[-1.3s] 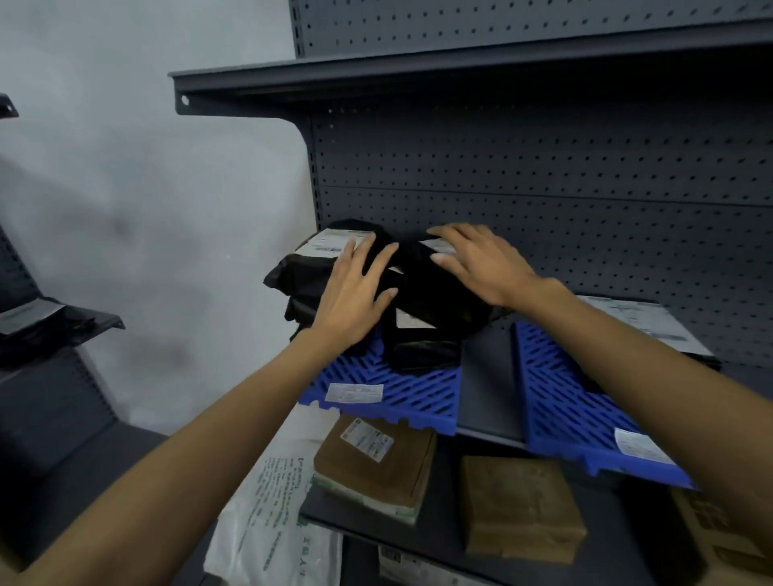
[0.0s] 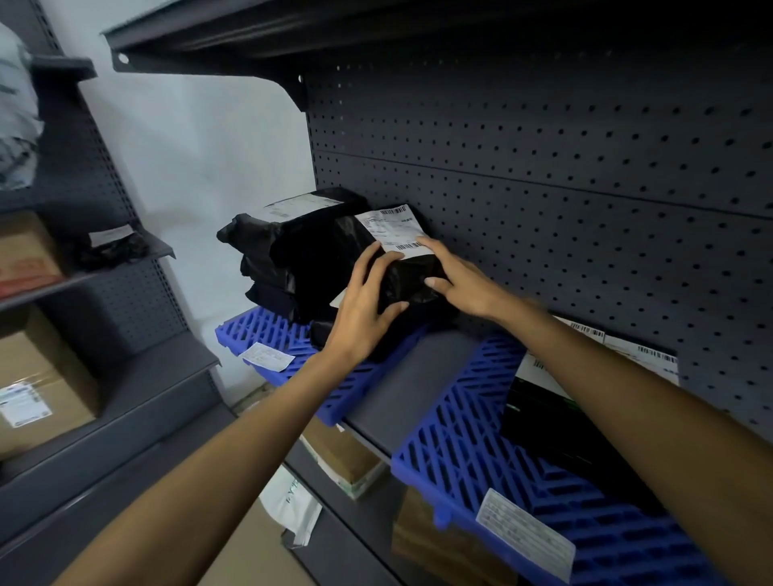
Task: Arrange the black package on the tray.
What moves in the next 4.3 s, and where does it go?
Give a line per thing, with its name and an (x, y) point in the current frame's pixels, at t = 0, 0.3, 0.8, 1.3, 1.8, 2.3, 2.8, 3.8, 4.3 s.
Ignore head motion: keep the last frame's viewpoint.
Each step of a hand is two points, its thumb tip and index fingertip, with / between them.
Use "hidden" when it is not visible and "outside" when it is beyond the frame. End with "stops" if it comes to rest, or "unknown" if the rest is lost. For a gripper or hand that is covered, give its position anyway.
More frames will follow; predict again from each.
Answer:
black plastic package with white label: (396, 254) (390, 258) (345, 254) (332, 256) (311, 257) (316, 253) (315, 249) (318, 247) (312, 252)
left hand: (404, 303)/(400, 256) (385, 305)/(383, 257) (333, 294)/(340, 248) (309, 298)/(332, 247) (298, 306)/(300, 235) (269, 295)/(273, 228) (267, 300)/(258, 228) (261, 294)/(266, 235) (251, 304)/(257, 253)
right hand: (429, 280)/(420, 238) (413, 287)/(413, 240) (365, 295)/(380, 237) (344, 302)/(364, 244) (329, 312)/(335, 247) (329, 334)/(306, 259) (321, 328)/(308, 254) (320, 316)/(299, 242) (295, 343)/(297, 293)

